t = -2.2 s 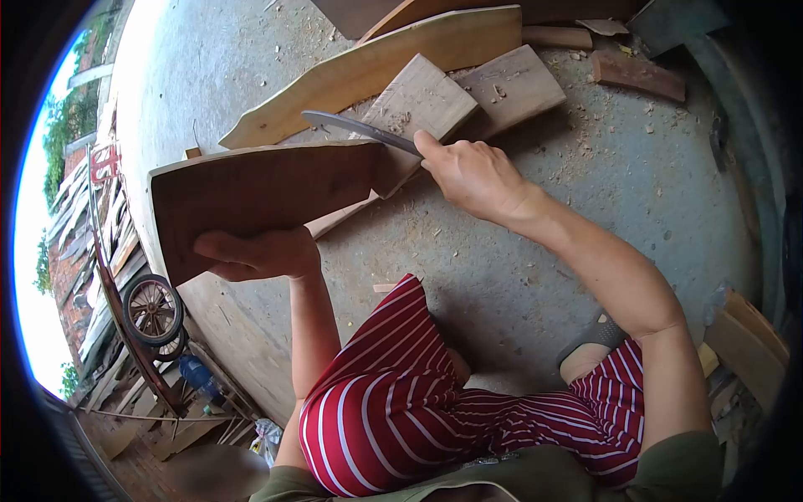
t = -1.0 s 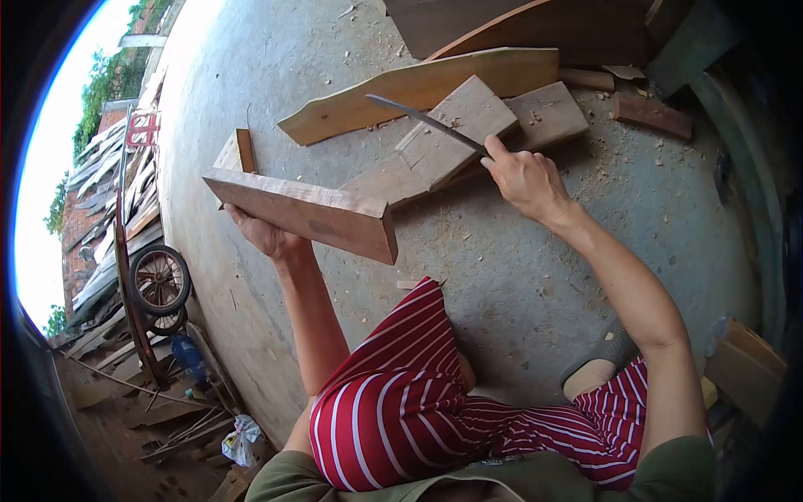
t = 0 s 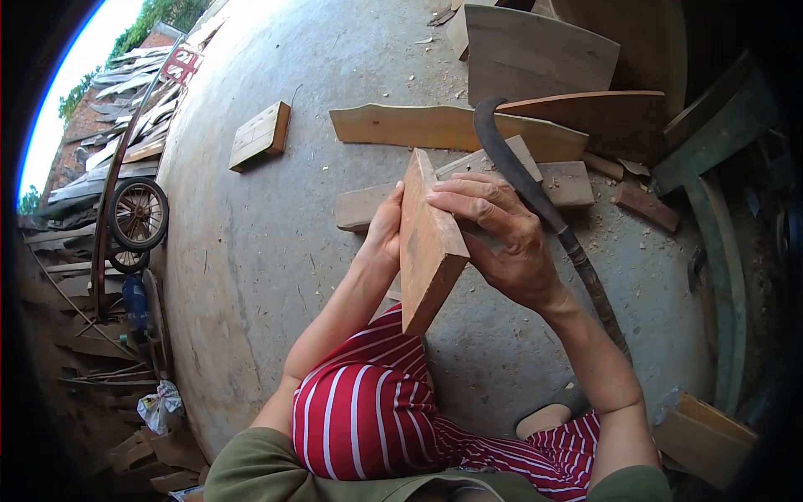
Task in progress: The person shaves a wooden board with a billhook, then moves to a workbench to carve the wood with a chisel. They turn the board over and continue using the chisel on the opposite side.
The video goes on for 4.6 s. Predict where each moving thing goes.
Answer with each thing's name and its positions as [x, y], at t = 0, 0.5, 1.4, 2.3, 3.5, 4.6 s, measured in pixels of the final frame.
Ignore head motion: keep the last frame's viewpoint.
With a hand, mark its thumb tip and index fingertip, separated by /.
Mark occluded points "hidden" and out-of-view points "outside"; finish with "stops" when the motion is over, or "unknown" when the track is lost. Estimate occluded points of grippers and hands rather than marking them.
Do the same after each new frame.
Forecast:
brown wooden board: [427, 238] [415, 171] [474, 140] [476, 145] [473, 142] [460, 135]
long-handled billhook: [552, 220] [552, 220] [547, 140] [527, 181] [521, 183] [511, 175]
left hand: [399, 178]/[432, 175] [302, 139]/[383, 126] [459, 112]/[437, 94] [460, 118]/[440, 99] [452, 116]/[433, 96] [446, 113]/[422, 94]
right hand: [447, 240]/[435, 196] [455, 176]/[451, 152] [554, 165]/[557, 135] [529, 195]/[537, 184] [527, 198]/[535, 188] [513, 187]/[520, 172]

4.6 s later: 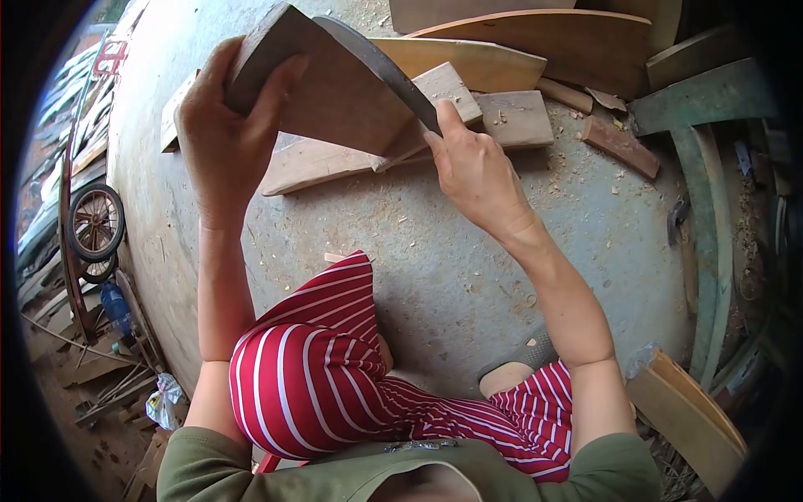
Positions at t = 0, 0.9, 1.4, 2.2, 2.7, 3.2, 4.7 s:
brown wooden board: [329, 90] [333, 102] [330, 105] [335, 102] [331, 97] [337, 101] [322, 112]
long-handled billhook: [430, 120] [439, 131] [443, 141] [437, 141] [429, 127] [426, 116] [425, 136]
left hand: [298, 69]/[267, 51] [302, 83]/[272, 59] [282, 78]/[258, 56] [284, 71]/[259, 57] [278, 64]/[255, 51] [289, 66]/[267, 56] [278, 79]/[256, 61]
right hand: [433, 137]/[444, 115] [438, 152]/[450, 123] [442, 157]/[455, 144] [438, 157]/[446, 145] [440, 144]/[451, 130] [437, 141]/[448, 123] [437, 160]/[447, 143]

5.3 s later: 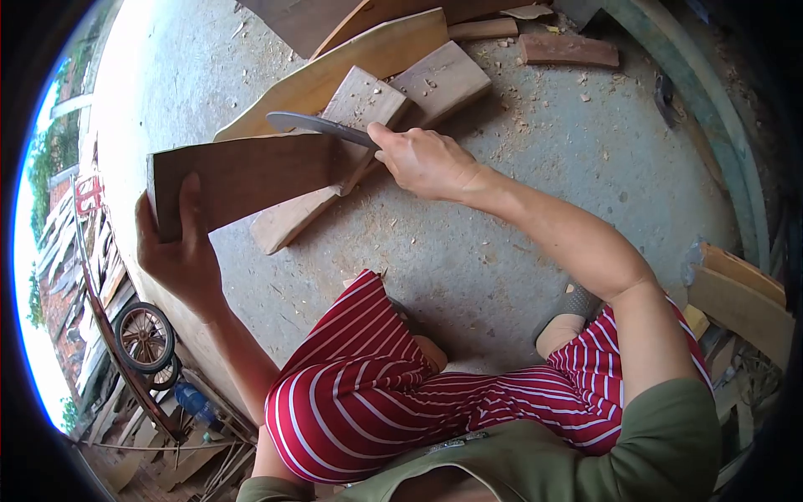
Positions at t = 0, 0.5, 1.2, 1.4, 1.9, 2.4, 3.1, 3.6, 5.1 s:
long-handled billhook: [370, 141] [351, 141] [332, 130] [342, 136] [319, 122] [324, 141] [333, 143] [361, 141] [331, 133]
left hand: [186, 179]/[171, 177] [186, 178]/[162, 169] [211, 171]/[186, 161] [210, 177]/[192, 159] [210, 177]/[195, 159] [215, 177]/[188, 168] [218, 176]/[191, 168] [217, 171]/[190, 161] [209, 167]/[190, 158]
right hand: [379, 152]/[383, 135] [367, 156]/[368, 133] [337, 139]/[348, 125] [361, 148]/[364, 136] [347, 135]/[347, 122] [346, 145]/[349, 131] [347, 157]/[353, 138] [372, 152]/[377, 138] [345, 148]/[345, 126]

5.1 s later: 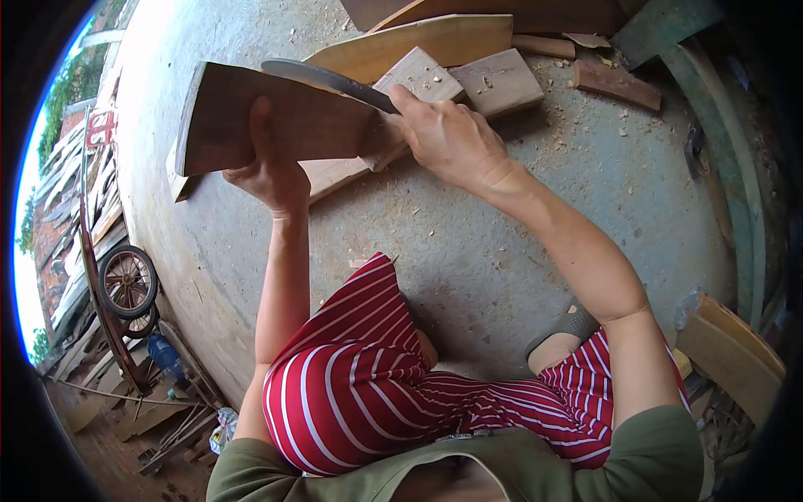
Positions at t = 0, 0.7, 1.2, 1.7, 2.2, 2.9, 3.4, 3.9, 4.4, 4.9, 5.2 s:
long-handled billhook: [389, 104] [413, 119] [394, 91] [398, 116] [393, 113] [401, 119] [413, 119] [394, 94] [412, 122] [429, 124] [428, 126]
left hand: [256, 104]/[235, 92] [261, 115]/[235, 101] [256, 109]/[229, 98] [251, 106]/[228, 95] [243, 97]/[225, 90] [254, 102]/[235, 95] [254, 98]/[233, 85] [252, 112]/[235, 104] [317, 116]/[297, 101] [340, 124]/[308, 104] [348, 128]/[315, 109]
right hand: [400, 122]/[404, 101] [419, 134]/[428, 120] [401, 115]/[414, 103] [408, 128]/[417, 116] [402, 125]/[410, 111] [411, 131]/[420, 117] [422, 134]/[429, 120] [403, 119]/[411, 103] [418, 135]/[428, 124] [439, 142]/[446, 128] [437, 139]/[445, 128]

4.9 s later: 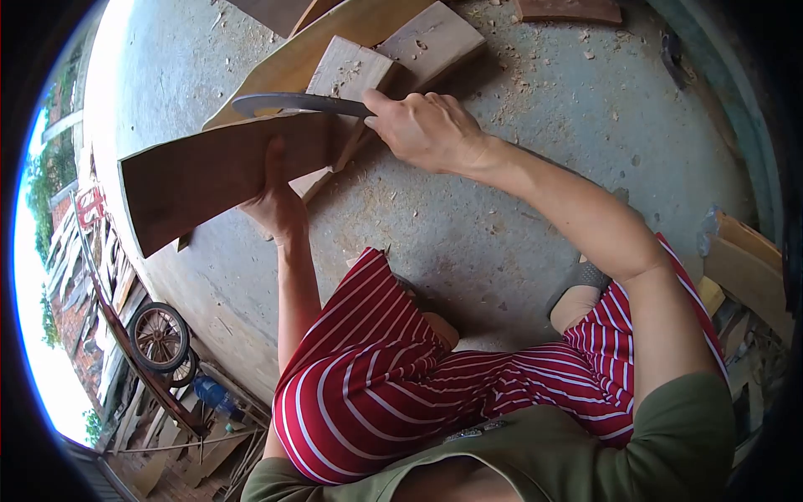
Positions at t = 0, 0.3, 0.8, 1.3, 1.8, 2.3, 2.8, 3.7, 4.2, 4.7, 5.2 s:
brown wooden board: [226, 167] [225, 174] [220, 175] [222, 176] [216, 188] [218, 185] [222, 189] [224, 177] [230, 176] [221, 173] [222, 174]
long-handled billhook: [364, 110] [362, 113] [345, 114] [358, 111] [351, 119] [356, 117] [364, 113] [359, 112] [371, 111] [380, 110] [362, 111]
left hand: [275, 143]/[241, 134] [283, 144]/[248, 137] [274, 143]/[244, 138] [279, 147]/[257, 141] [284, 150]/[256, 145] [287, 146]/[256, 144] [278, 138]/[251, 134] [273, 133]/[251, 130] [281, 132]/[256, 130] [274, 141]/[257, 137] [277, 145]/[259, 138]
right hand: [380, 125]/[384, 108] [374, 123]/[381, 108] [350, 123]/[357, 105] [366, 122]/[374, 107] [356, 131]/[362, 111] [365, 128]/[370, 106] [370, 124]/[379, 107] [366, 114]/[368, 90] [383, 120]/[392, 108] [385, 119]/[398, 109] [370, 123]/[378, 101]

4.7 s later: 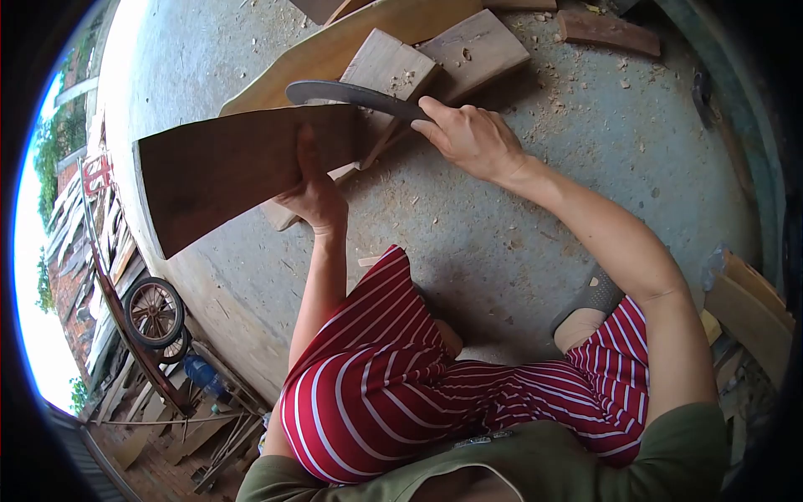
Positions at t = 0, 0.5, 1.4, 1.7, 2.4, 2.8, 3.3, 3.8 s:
brown wooden board: [245, 161] [246, 161] [242, 165] [246, 159] [258, 202] [240, 171] [254, 115] [246, 149]
long-handled billhook: [418, 114] [405, 115] [419, 119] [419, 121] [419, 119] [429, 111] [420, 102] [392, 107]
left hand: [306, 133]/[287, 126] [308, 138]/[289, 127] [308, 137]/[288, 130] [276, 143]/[260, 129] [238, 208]/[253, 174] [288, 156]/[264, 129] [227, 140]/[206, 117] [233, 174]/[207, 160]
right hand: [422, 124]/[437, 115] [412, 128]/[423, 106] [424, 134]/[435, 121] [425, 133]/[438, 117] [422, 132]/[431, 110] [433, 124]/[439, 96] [424, 122]/[432, 89] [394, 125]/[405, 103]

